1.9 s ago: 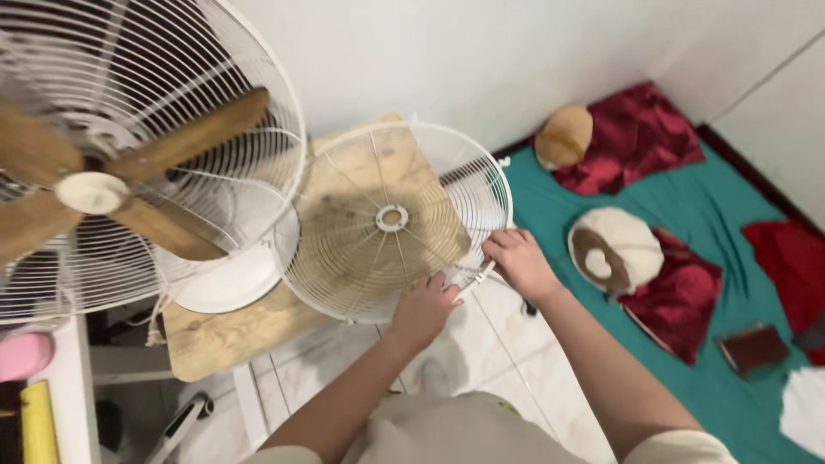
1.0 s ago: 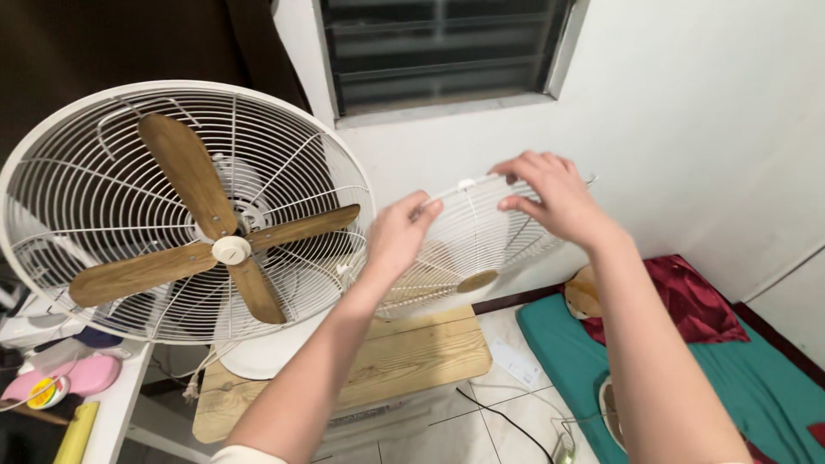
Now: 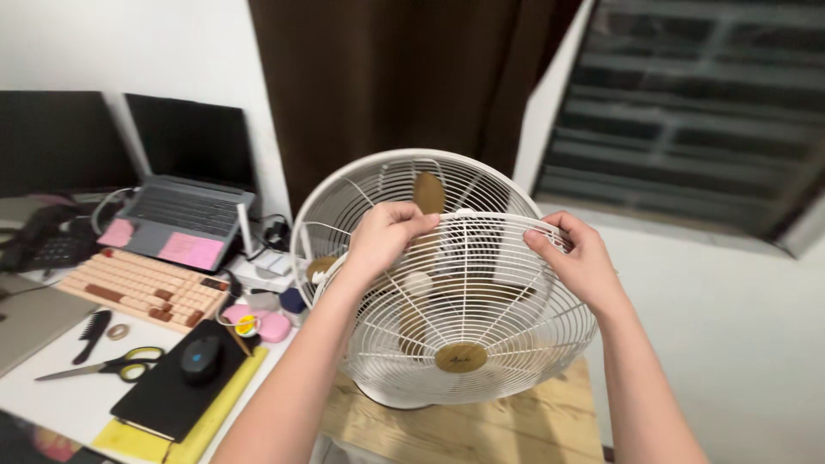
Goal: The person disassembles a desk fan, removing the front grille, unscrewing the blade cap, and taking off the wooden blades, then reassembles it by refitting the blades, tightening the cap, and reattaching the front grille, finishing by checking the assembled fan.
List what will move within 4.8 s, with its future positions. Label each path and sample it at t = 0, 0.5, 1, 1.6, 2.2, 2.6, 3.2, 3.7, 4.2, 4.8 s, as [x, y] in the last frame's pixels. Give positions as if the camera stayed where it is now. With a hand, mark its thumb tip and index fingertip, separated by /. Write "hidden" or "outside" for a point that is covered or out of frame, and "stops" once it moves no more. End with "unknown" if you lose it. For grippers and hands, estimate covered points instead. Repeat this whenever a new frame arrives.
white wire front fan grille with wooden badge: [462, 329] [428, 283] [430, 273] [426, 272] [427, 277] [427, 278] [425, 277] [424, 269] [425, 270] [432, 271]
left hand: [436, 218]/[427, 236] [396, 157]/[391, 169] [408, 145]/[402, 157] [408, 147]/[400, 158] [407, 149]/[398, 158] [408, 151]/[396, 158] [410, 149]/[398, 153] [422, 194]/[402, 144] [422, 207]/[393, 158] [424, 202]/[399, 154]
right hand: [529, 238]/[534, 234] [500, 162]/[501, 174] [500, 153]/[501, 162] [445, 190]/[464, 159] [447, 189]/[457, 143] [451, 193]/[441, 144] [451, 195]/[439, 139] [453, 188]/[445, 131] [454, 187]/[454, 139] [457, 187]/[448, 139]

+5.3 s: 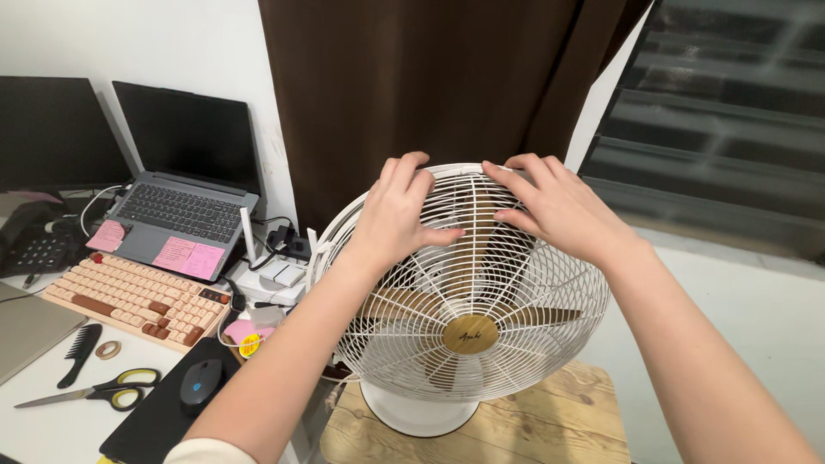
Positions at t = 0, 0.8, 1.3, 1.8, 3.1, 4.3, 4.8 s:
white wire front fan grille with wooden badge: [470, 311] [460, 309] [448, 315] [452, 314] [452, 314] [446, 319] [441, 316]
left hand: [457, 233]/[431, 184] [451, 233]/[426, 179] [447, 236]/[430, 174] [443, 235]/[425, 174] [531, 298]/[555, 205] [542, 314]/[582, 239] [542, 310]/[578, 242]
right hand: [498, 219]/[488, 165] [489, 218]/[489, 161] [487, 226]/[493, 164] [550, 262]/[593, 208] [579, 303]/[616, 265] [571, 303]/[597, 256] [572, 309]/[599, 265]

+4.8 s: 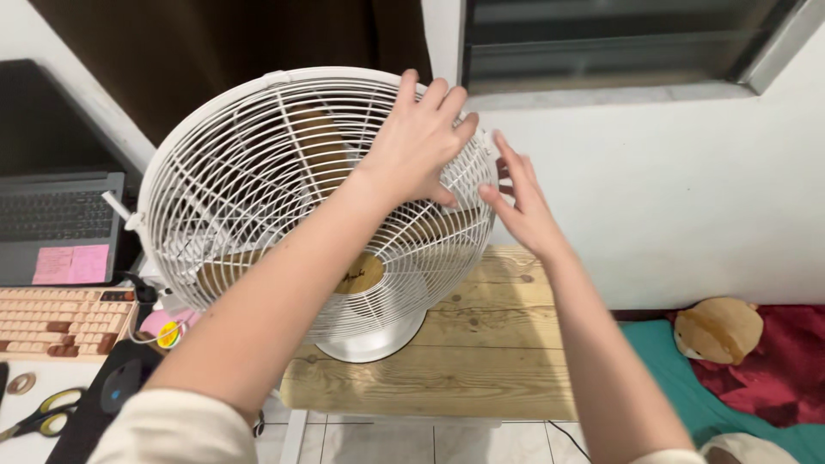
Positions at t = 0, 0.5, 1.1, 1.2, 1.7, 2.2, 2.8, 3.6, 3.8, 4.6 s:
white wire front fan grille with wooden badge: [344, 242] [336, 245] [319, 242] [317, 244] [321, 244] [319, 239] [344, 238] [407, 219] [426, 218] [440, 224]
left hand: [446, 205]/[463, 117] [439, 210]/[462, 120] [463, 259]/[483, 224] [464, 258]/[482, 227] [466, 259]/[476, 231] [488, 250]/[501, 233] [505, 267]/[506, 259] [374, 341]/[380, 328] [311, 342]/[312, 330] [293, 297]/[322, 291]
right hand: [482, 193]/[501, 138] [476, 265]/[476, 252] [454, 272]/[466, 256] [454, 271]/[463, 254] [458, 270]/[471, 249] [460, 271]/[470, 255] [459, 279]/[468, 259] [441, 302]/[398, 289] [412, 313]/[375, 311] [380, 309]/[344, 286]

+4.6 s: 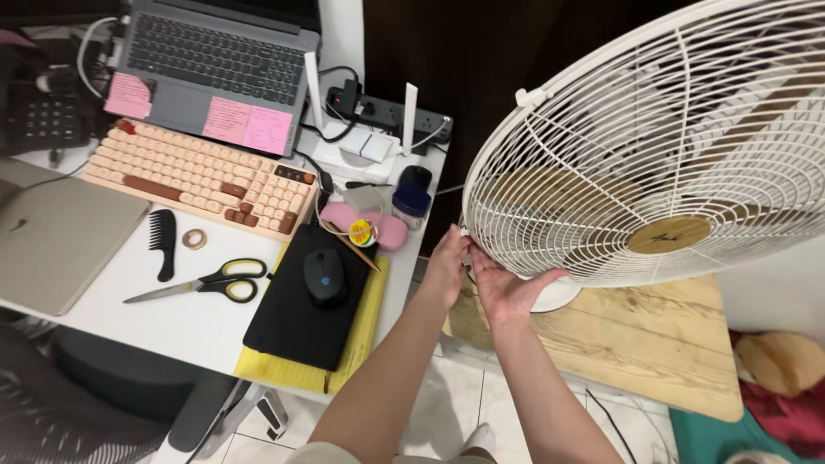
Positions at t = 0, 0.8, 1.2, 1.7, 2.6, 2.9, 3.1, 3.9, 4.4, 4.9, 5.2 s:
left hand: [454, 225]/[472, 226] [464, 236]/[475, 237] [465, 240]/[479, 236] [457, 198]/[468, 198] [496, 96]/[511, 108] [491, 88]/[514, 103] [487, 93]/[512, 98] [511, 79]/[520, 86] [510, 72]/[518, 82] [514, 73]/[525, 79] [510, 75]/[526, 85]
right hand: [574, 268]/[509, 230] [565, 272]/[506, 233] [560, 268]/[500, 237] [542, 264]/[490, 263] [527, 124]/[538, 89] [519, 111]/[538, 90] [517, 106]/[543, 90] [529, 105]/[543, 90] [525, 90]/[540, 77] stops

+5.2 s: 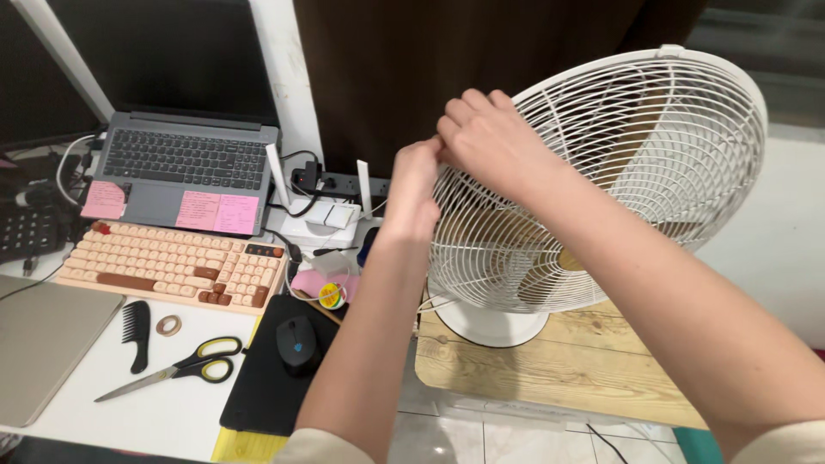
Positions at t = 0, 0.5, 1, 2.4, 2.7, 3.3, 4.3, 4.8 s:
left hand: [439, 141]/[453, 147] [446, 139]/[459, 143] [414, 205]/[419, 206] [423, 243]/[424, 266] [418, 245]/[428, 265] [411, 242]/[422, 256] [501, 176]/[452, 148] [487, 187]/[439, 157]

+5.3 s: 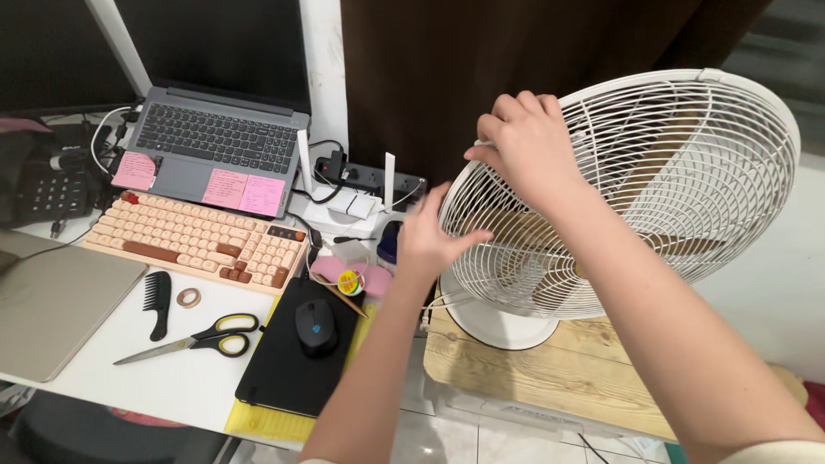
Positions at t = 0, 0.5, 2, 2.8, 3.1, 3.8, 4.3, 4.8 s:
white wire front fan grille with wooden badge: [608, 229] [609, 229] [618, 229] [601, 238] [579, 238] [480, 231] [464, 236] [477, 232]
left hand: [490, 239]/[447, 186] [480, 271]/[437, 246] [426, 266]/[438, 263] [422, 263]/[433, 252] [447, 292]/[462, 290] [501, 323]/[515, 318] [509, 307]/[518, 291] [517, 304]/[530, 296]
right hand: [471, 156]/[490, 143] [469, 156]/[486, 143] [458, 247]/[437, 240] [441, 274]/[423, 250] [486, 288]/[463, 255] [612, 292]/[625, 273] [583, 296]/[590, 284] [596, 291]/[598, 282]

